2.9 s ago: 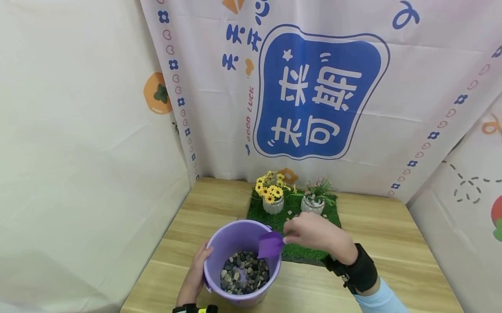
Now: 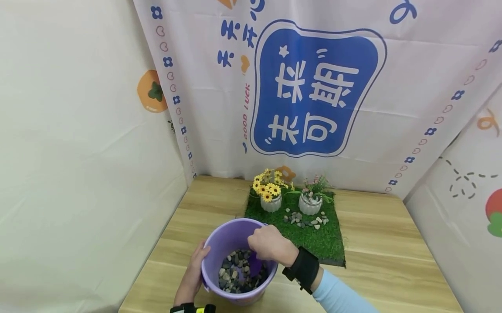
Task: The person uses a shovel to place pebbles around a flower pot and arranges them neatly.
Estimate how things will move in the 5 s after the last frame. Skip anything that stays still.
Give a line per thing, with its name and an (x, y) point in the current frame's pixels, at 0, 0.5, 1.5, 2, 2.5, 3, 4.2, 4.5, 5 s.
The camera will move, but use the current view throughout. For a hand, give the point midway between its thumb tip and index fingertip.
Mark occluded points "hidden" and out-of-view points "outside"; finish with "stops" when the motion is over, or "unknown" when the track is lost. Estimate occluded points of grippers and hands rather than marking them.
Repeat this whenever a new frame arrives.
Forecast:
small purple shovel: (256, 264) (243, 267) (240, 269) (239, 268) (238, 269) (236, 268) (232, 263) (231, 261) (234, 257)
right hand: (251, 249) (246, 263) (244, 264) (243, 265) (242, 266) (238, 265) (237, 260) (239, 258) (243, 254)

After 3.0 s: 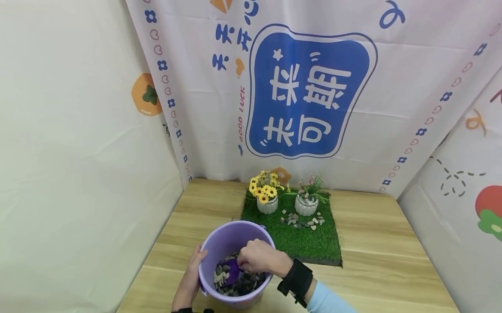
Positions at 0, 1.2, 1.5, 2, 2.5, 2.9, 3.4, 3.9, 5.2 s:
small purple shovel: (234, 270) (230, 265) (229, 264) (232, 259) (237, 252) (241, 245) (245, 236) (251, 231) (266, 219)
scoopful of pale pebbles: hidden (216, 269) (215, 266) (217, 260) (223, 254) (227, 247) (231, 236) (238, 230) (253, 217)
right hand: (235, 267) (235, 262) (237, 260) (240, 256) (245, 250) (249, 244) (254, 236) (261, 231) (274, 222)

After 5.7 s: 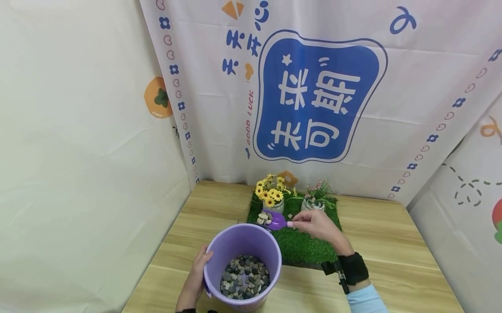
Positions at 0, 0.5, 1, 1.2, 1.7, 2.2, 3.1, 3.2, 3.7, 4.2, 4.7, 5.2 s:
small purple shovel: (276, 222) (280, 223) (282, 224) (282, 225) (283, 225) (285, 226) (288, 227) (289, 227) (293, 226) (295, 224) (303, 222) (315, 223)
scoopful of pale pebbles: (264, 218) (269, 221) (271, 221) (271, 222) (273, 221) (276, 224) stops
right hand: (284, 224) (286, 225) (287, 226) (287, 227) (287, 228) (289, 230) (291, 229) (292, 229) (295, 229) (297, 227) (306, 225) (320, 225)

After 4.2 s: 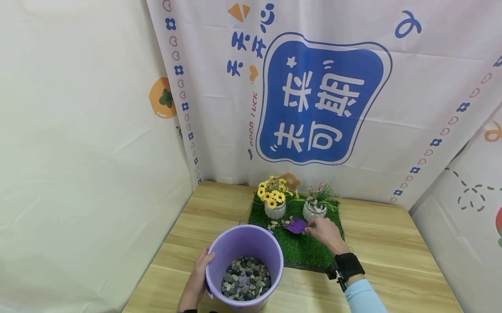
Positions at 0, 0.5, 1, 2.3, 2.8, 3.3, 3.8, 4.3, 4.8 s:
small purple shovel: (297, 226) (306, 224) (317, 225) (299, 223) (286, 231) (273, 248) (261, 267) (249, 268) (249, 270)
right hand: (299, 229) (308, 227) (323, 227) (310, 225) (297, 233) (282, 245) (264, 259) (255, 262) (254, 263)

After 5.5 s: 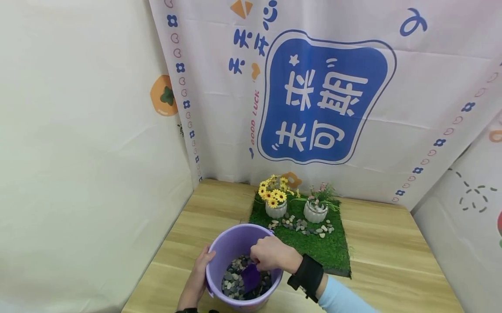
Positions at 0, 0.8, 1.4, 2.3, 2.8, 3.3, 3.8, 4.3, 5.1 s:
small purple shovel: (252, 276) (242, 275) (243, 275) (238, 270) (238, 262) (245, 254) (253, 237) (259, 226) (273, 211)
small scoopful of gray pebbles: hidden hidden hidden hidden (219, 268) (229, 260) (238, 240) (245, 229) (260, 210)
right hand: (254, 264) (243, 268) (242, 268) (243, 263) (250, 256) (258, 250) (268, 234) (274, 225) (285, 214)

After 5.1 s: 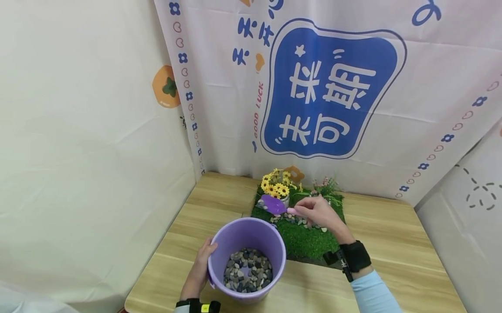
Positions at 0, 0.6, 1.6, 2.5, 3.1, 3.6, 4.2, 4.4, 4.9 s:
small purple shovel: (275, 206) (279, 211) (284, 218) (293, 215) (298, 214) (297, 218) (306, 223) (316, 220) (343, 213)
small scoopful of gray pebbles: (263, 204) (267, 209) (273, 217) hidden hidden hidden hidden hidden hidden
right hand: (287, 209) (287, 214) (289, 218) (298, 216) (308, 215) (310, 221) (321, 229) (333, 225) (361, 220)

